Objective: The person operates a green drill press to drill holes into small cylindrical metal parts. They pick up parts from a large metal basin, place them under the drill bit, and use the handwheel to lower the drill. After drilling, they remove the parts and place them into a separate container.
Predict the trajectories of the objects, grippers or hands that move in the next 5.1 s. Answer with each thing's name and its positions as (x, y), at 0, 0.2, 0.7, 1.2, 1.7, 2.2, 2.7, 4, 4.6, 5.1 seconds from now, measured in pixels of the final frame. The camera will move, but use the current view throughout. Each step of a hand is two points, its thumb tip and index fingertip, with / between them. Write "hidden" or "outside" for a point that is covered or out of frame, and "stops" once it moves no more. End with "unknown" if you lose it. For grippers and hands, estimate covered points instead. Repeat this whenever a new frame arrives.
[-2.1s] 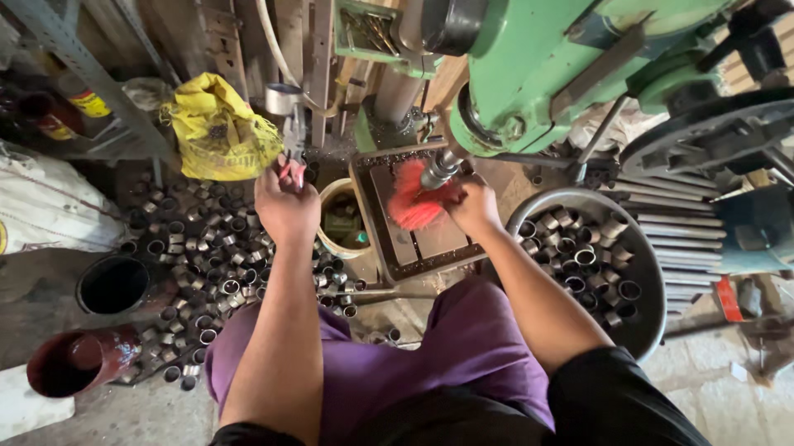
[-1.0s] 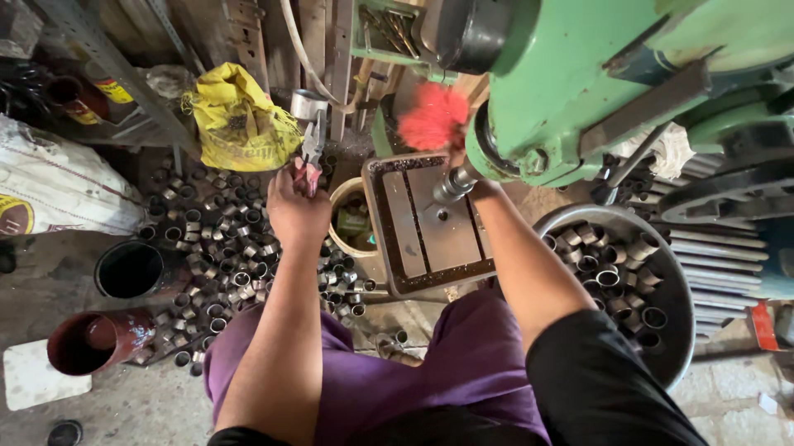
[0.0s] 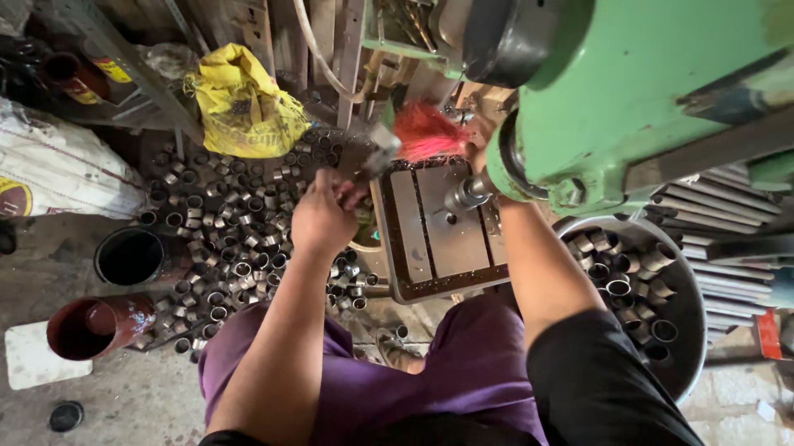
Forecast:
red bristle brush: (431, 133) (435, 171) stops
red-handled pliers: (362, 177) (386, 223) (400, 257) stops
short metal sleeve: (385, 140) (422, 208) (430, 238) stops
black handwheel with feed levers: (759, 248) (759, 248) (759, 248) (789, 242) outside (747, 224) (727, 217) (672, 181) (665, 179) (664, 181)
left hand: (347, 199)/(337, 180) (358, 239)/(365, 200) (387, 266)/(384, 245) (381, 271)/(384, 244) (383, 271)/(383, 244) (383, 274)/(384, 247) (375, 272)/(383, 245) (386, 264)/(379, 247) (392, 262)/(375, 248) (395, 268)/(376, 255)
right hand: (465, 151)/(475, 119) (506, 192)/(514, 175) outside outside (788, 311)/(791, 272) (710, 285)/(723, 270) (715, 285)/(729, 264) (694, 271)/(703, 266) (679, 264)/(689, 259) (642, 244)/(640, 250)

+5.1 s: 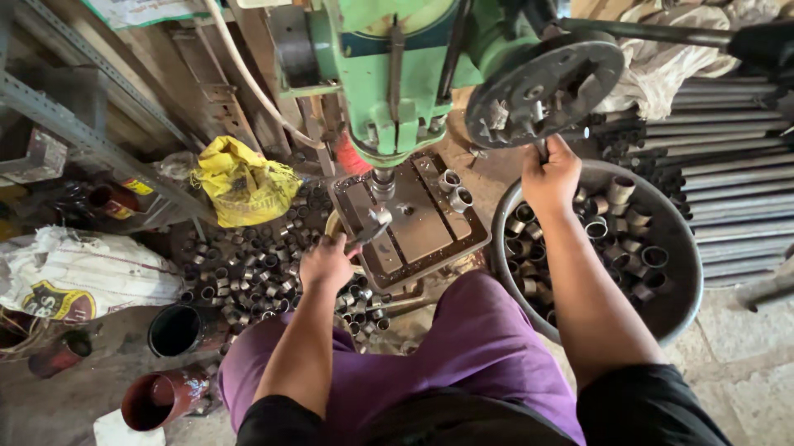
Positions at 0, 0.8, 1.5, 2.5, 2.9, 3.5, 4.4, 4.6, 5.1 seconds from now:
red-handled pliers: (366, 235) (367, 238) (368, 239) (368, 239) (373, 241) (358, 245) (364, 265) (390, 273) (425, 294)
short metal sleeve: hidden hidden hidden hidden hidden hidden (544, 272) (547, 259) (523, 265)
black handwheel with feed levers: (545, 90) (565, 98) (545, 93) (538, 94) (550, 98) (530, 84) stops
left hand: (358, 247)/(342, 243) (358, 249)/(345, 244) (359, 248)/(346, 242) (359, 248)/(346, 238) (361, 258)/(349, 248) (339, 274)/(338, 257) (351, 292)/(348, 293) (367, 300)/(375, 291) (407, 307)/(407, 303)
right hand: (534, 146)/(535, 152) outside (586, 140)/(579, 147) (548, 153)/(545, 147) (674, 170)/(739, 124) (661, 227)/(698, 199) (552, 268)/(548, 255) (550, 260)/(552, 240) (537, 250)/(507, 230)

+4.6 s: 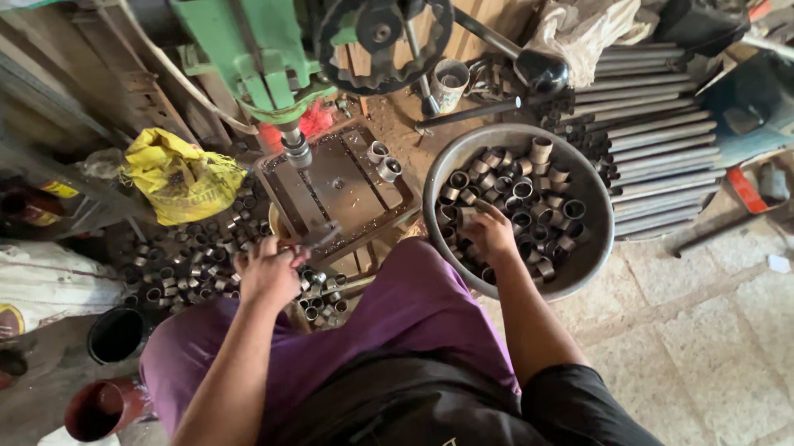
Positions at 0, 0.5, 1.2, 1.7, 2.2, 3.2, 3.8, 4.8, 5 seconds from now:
red-handled pliers: (310, 243) (342, 259) (351, 260) (320, 240) (286, 211) stops
short metal sleeve: (469, 218) (435, 222) (390, 249) (340, 215) (301, 189) stops
black handwheel with feed levers: (383, 33) (383, 33) (383, 33) (383, 33) (405, 29) (430, 27) (441, 25) (449, 20) (449, 18)
left hand: (287, 271)/(296, 261) (325, 272)/(325, 269) (324, 277)/(332, 272) (292, 253)/(283, 237) (280, 222)/(267, 219) stops
right hand: (471, 218)/(474, 199) (445, 205)/(419, 189) (387, 232)/(354, 215) (383, 192)/(400, 180) (511, 37)/(514, 14) (435, 94)/(431, 89) (436, 95)/(438, 101) (431, 89)/(435, 95) (431, 89)/(436, 96)

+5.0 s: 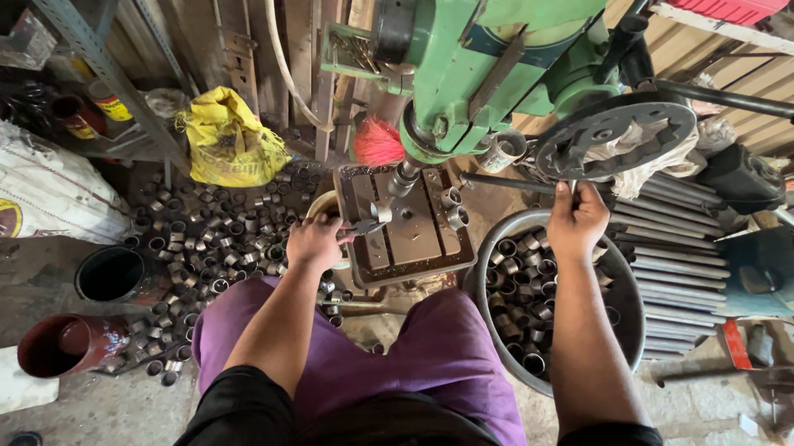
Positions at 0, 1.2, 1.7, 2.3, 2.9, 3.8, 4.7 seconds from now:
red-handled pliers: (362, 228) (358, 232) (361, 231) (360, 228) (358, 230) (355, 235) (320, 253)
black handwheel with feed levers: (614, 136) (624, 147) (624, 154) (596, 146) (579, 141) (586, 135) (586, 135)
left hand: (349, 238)/(340, 229) (351, 241)/(336, 233) (353, 240)/(339, 230) (350, 238)/(339, 231) (350, 238)/(337, 230) (330, 254)/(333, 228) (299, 276)/(313, 266)
right hand: (562, 184)/(562, 190) (643, 62)/(633, 41) (584, 203)/(600, 159) (586, 189)/(598, 196) (572, 180)/(575, 169) (647, 292)/outside (568, 343)/(568, 323)

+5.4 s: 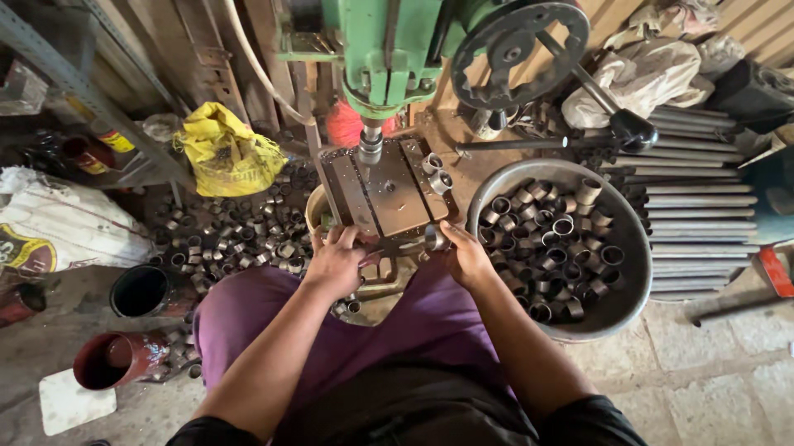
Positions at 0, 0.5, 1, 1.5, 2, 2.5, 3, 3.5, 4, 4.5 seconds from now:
red-handled pliers: (390, 249) (386, 246) (370, 237) (342, 208) stops
short metal sleeve: (435, 235) (427, 236) (396, 216) (360, 191) stops
black handwheel with feed levers: (519, 55) (519, 55) (519, 55) (520, 59) (537, 71) (536, 63) (547, 62) (550, 60) (549, 60) (567, 81)
left hand: (365, 262)/(369, 255) (368, 260)/(372, 253) (347, 248)/(345, 233) (333, 219)/(325, 210) (331, 216)/(324, 205) (332, 217)/(323, 207) (335, 214)/(323, 208) (333, 212)/(323, 207) (335, 214)/(323, 209) (336, 219)/(325, 209)
right hand: (446, 224)/(435, 222) (425, 230)/(423, 224) (436, 215)/(443, 204) (623, 72)/(630, 43) (555, 128)/(565, 102) (534, 123)/(541, 114) (531, 123)/(538, 113) (528, 123)/(539, 113) (525, 121)/(529, 114) (564, 51)/(549, 47)

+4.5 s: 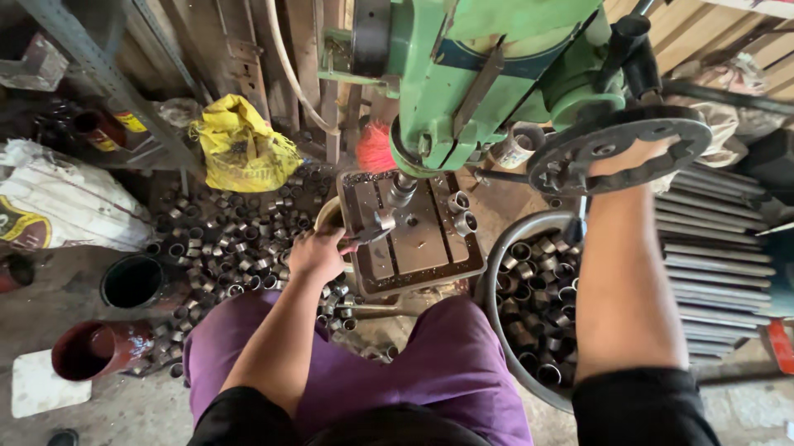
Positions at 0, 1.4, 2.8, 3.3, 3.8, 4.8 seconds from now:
red-handled pliers: (365, 237) (360, 235) (261, 265) (330, 256) (402, 293) (398, 300)
short metal sleeve: hidden hidden hidden (559, 339) (464, 293) (439, 283)
black handwheel with feed levers: (619, 151) (582, 150) (594, 169) stops
left hand: (353, 249)/(343, 236) (350, 245)/(337, 231) (271, 291)/(252, 282) (303, 297)/(308, 283) (358, 322)/(381, 314) (362, 329)/(385, 317)
right hand: (620, 119)/(603, 111) (557, 198)/(563, 200) (573, 380)/(587, 370) (567, 339)/(574, 323) (474, 296)/(465, 281) (436, 303)/(447, 267)

